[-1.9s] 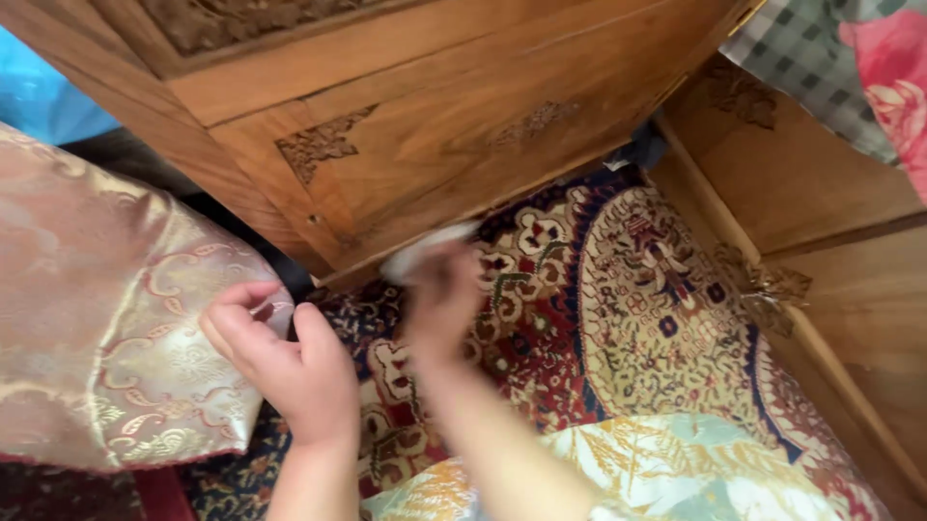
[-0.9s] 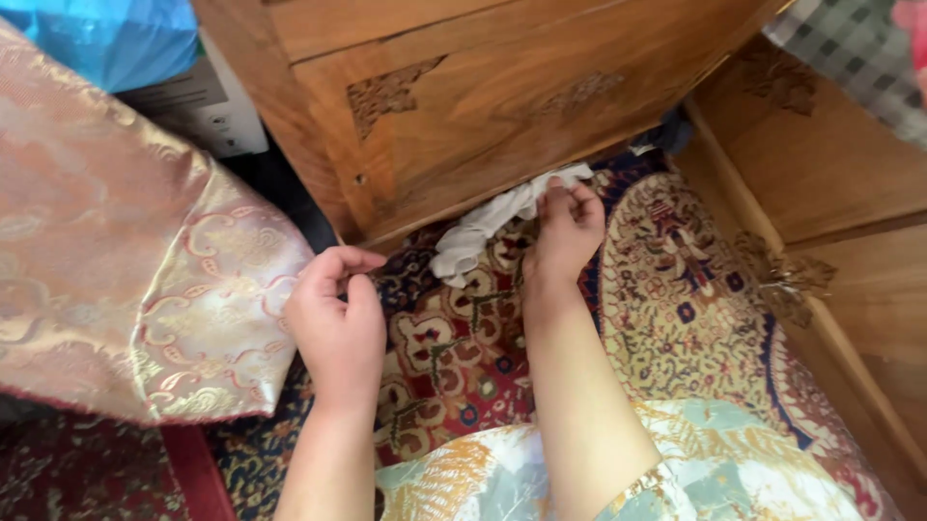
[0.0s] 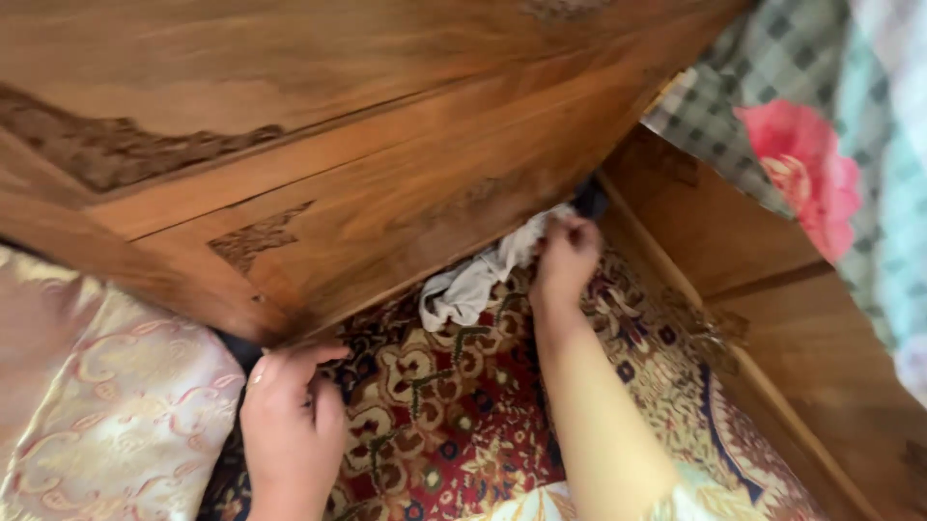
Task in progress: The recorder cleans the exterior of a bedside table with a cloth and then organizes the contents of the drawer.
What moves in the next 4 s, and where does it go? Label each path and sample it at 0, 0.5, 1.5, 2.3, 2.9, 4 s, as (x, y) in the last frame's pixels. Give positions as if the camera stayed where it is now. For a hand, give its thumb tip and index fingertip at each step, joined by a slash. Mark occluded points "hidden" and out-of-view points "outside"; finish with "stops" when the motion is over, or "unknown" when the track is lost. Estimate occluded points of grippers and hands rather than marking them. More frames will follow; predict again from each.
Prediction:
small white cleaning cloth: (485, 272) (427, 287) (393, 263) (398, 240) (536, 237) (673, 129)
left hand: (323, 376)/(339, 350) (315, 387)/(329, 363) (313, 383)/(265, 322) (335, 390)/(310, 322) (318, 386)/(299, 328) (309, 382)/(277, 328)
right hand: (555, 218)/(565, 224) (475, 257)/(468, 245) (281, 320)/(271, 307) (506, 188)/(494, 199) (563, 212)/(570, 215) outside

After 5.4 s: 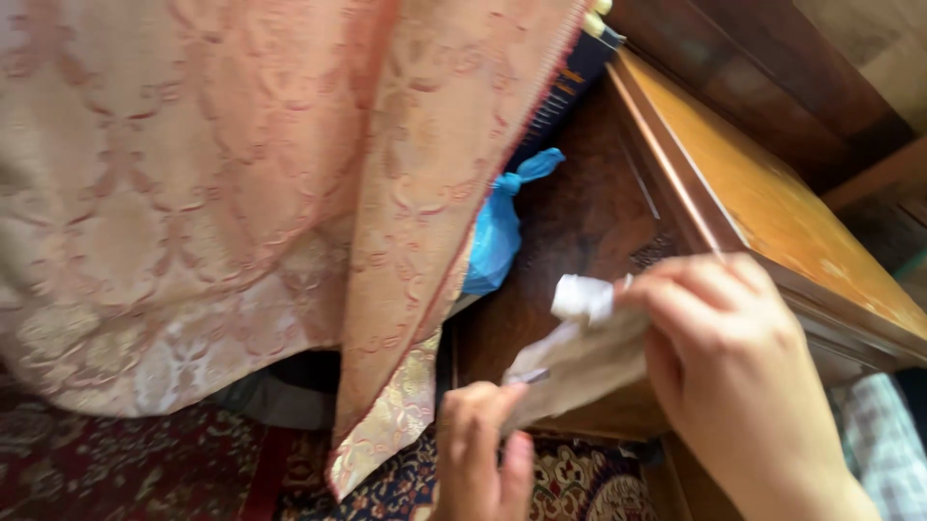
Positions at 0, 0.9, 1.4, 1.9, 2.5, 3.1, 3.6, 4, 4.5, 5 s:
small white cleaning cloth: (582, 352) (578, 347) (546, 319) (481, 349) (477, 357) (514, 302) (525, 449) outside outside outside
left hand: (517, 432)/(512, 380) (516, 413)/(511, 379) (495, 412)/(492, 388) (438, 392)/(422, 370) (444, 391)/(434, 369) (411, 383)/(412, 384) (449, 383)/(431, 356) outside/(476, 515) outside outside/(59, 508)
right hand: (658, 332)/(629, 298) (623, 297)/(596, 248) (566, 261)/(604, 175) (475, 416)/(482, 364) (464, 412)/(475, 372) (481, 370)/(515, 314) (450, 478)/(444, 472) outside outside outside

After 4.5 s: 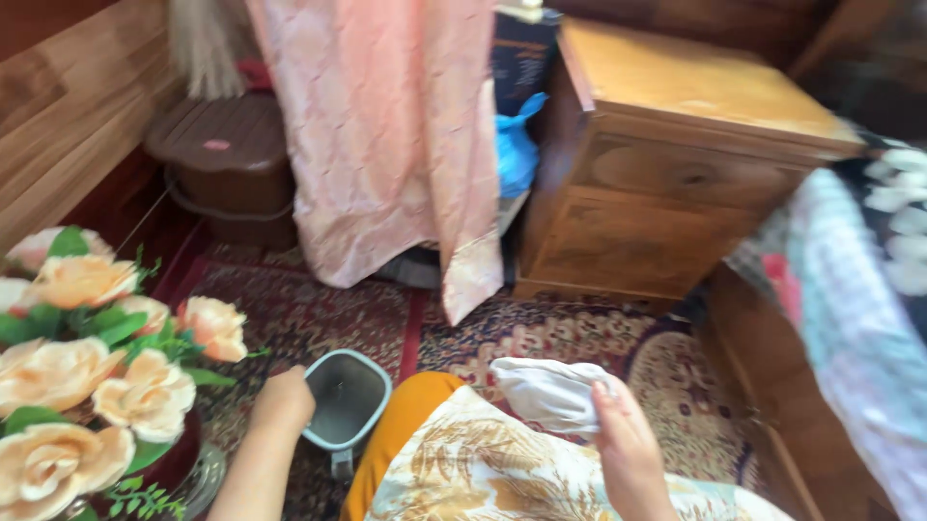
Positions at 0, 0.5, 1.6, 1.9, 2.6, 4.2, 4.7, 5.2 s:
small white cleaning cloth: (550, 392) (563, 410) (628, 215) (631, 218) (478, 353) hidden hidden hidden
gray-blue plastic mug: (345, 401) (333, 360) hidden hidden (317, 332) hidden hidden hidden
left hand: (299, 384)/(305, 382) (288, 357)/(288, 350) (559, 156)/(576, 88) (551, 170)/(572, 99) (481, 372)/(477, 338) unknown
right hand: (604, 390)/(579, 378) (614, 406)/(582, 394) (654, 194)/(659, 182) (667, 197)/(659, 186) (524, 352)/(521, 335) outside outside outside

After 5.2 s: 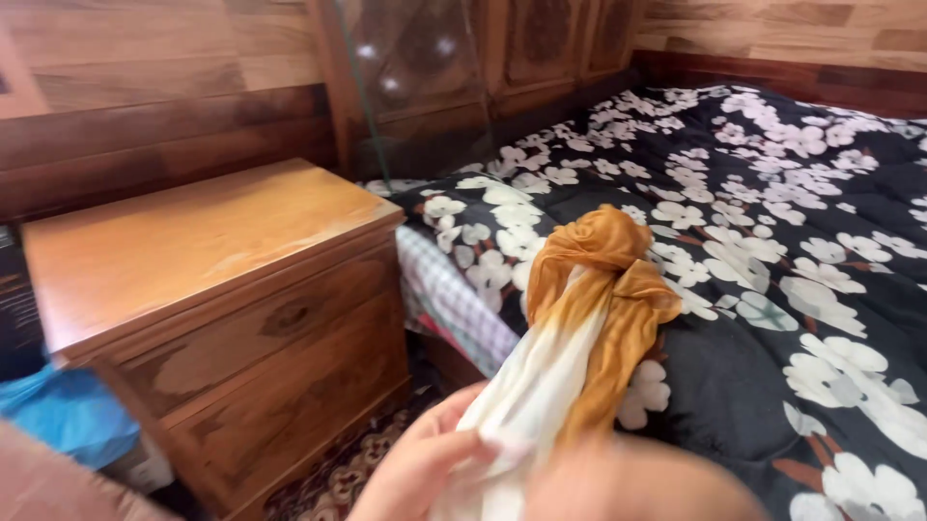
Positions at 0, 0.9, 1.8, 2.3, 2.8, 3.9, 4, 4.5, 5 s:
mustard and white scarf: (579, 340) outside (168, 261) (97, 258) (343, 180) (267, 182) (214, 192) (256, 254) (272, 240)
left hand: (484, 434)/(502, 386) outside/(315, 483) (77, 287)/(10, 277) (63, 330)/(13, 303) (17, 324)/(24, 287) (34, 325)/outside (32, 326)/outside (40, 339)/outside (57, 339)/(20, 308)
right hand: (590, 346)/(593, 297) (381, 501)/(356, 478) (194, 270)/(191, 257) (98, 279)/(94, 266) (235, 213)/(227, 209) (259, 195)/(249, 187) (205, 211)/(193, 206) (278, 262)/(257, 253) (272, 258)/(270, 246)

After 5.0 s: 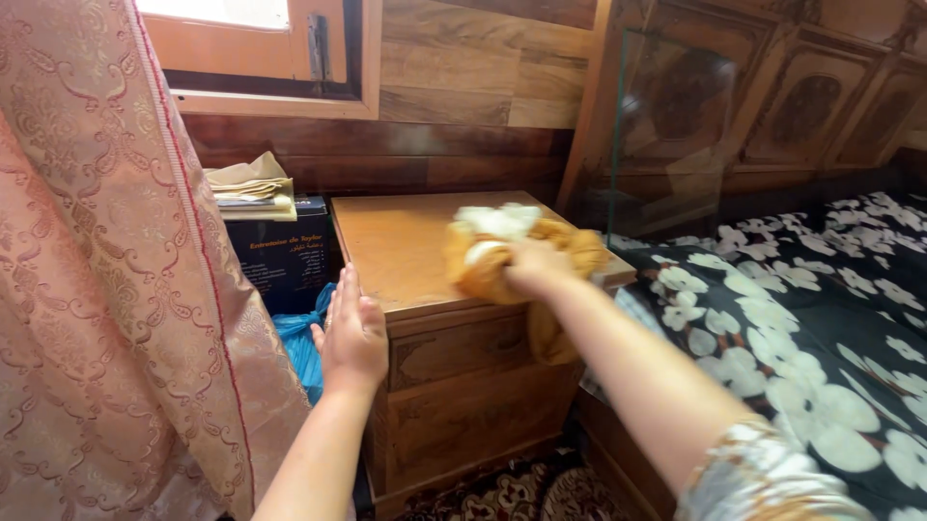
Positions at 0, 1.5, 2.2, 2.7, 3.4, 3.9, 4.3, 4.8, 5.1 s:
mustard and white scarf: (507, 253) (397, 226) (552, 263) (399, 284) (612, 326) (452, 428) (557, 394) (450, 471) (523, 394)
left hand: (368, 299)/(346, 267) (369, 300)/(349, 270) (362, 312)/(344, 281) (361, 327)/(358, 303) (412, 480)/(391, 436) (407, 494)/(387, 446) (406, 496)/(381, 432) (394, 496)/(391, 433) (401, 499)/(398, 434)
right hand: (511, 271)/(506, 258) (399, 228)/(392, 223) (555, 258)/(544, 247) (404, 284)/(410, 259) (501, 337)/(506, 317) (487, 401)/(493, 375) (439, 456)/(444, 427) (406, 488)/(405, 454) (439, 446)/(442, 430)

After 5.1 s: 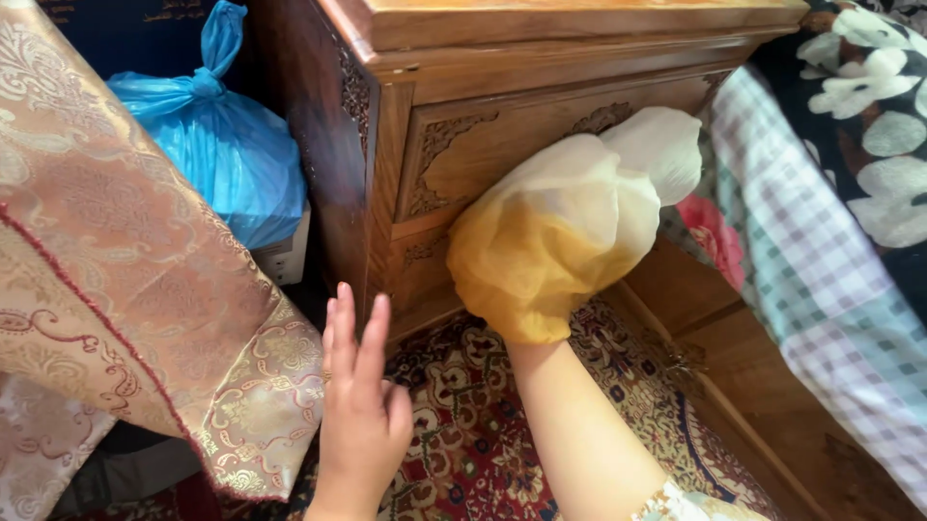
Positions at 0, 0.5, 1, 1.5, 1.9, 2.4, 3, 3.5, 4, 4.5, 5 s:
mustard and white scarf: (562, 232) (464, 306) (606, 263) (488, 320) (513, 216) (431, 348) (394, 370) outside outside outside outside
left hand: (385, 385)/(378, 296) (383, 390)/(377, 302) (387, 390)/(374, 301) (384, 386)/(359, 305) (384, 385)/(345, 307) (366, 391)/(316, 316) (359, 370)/(311, 324) (539, 494)/(537, 434) outside/(602, 463) outside outside
right hand: (429, 300)/(431, 276) (391, 341)/(391, 290) (485, 275)/(492, 263) (498, 297)/(550, 246) (412, 283)/(481, 217) (443, 393)/(425, 348) (342, 368)/(343, 347) outside/(619, 495) outside unknown

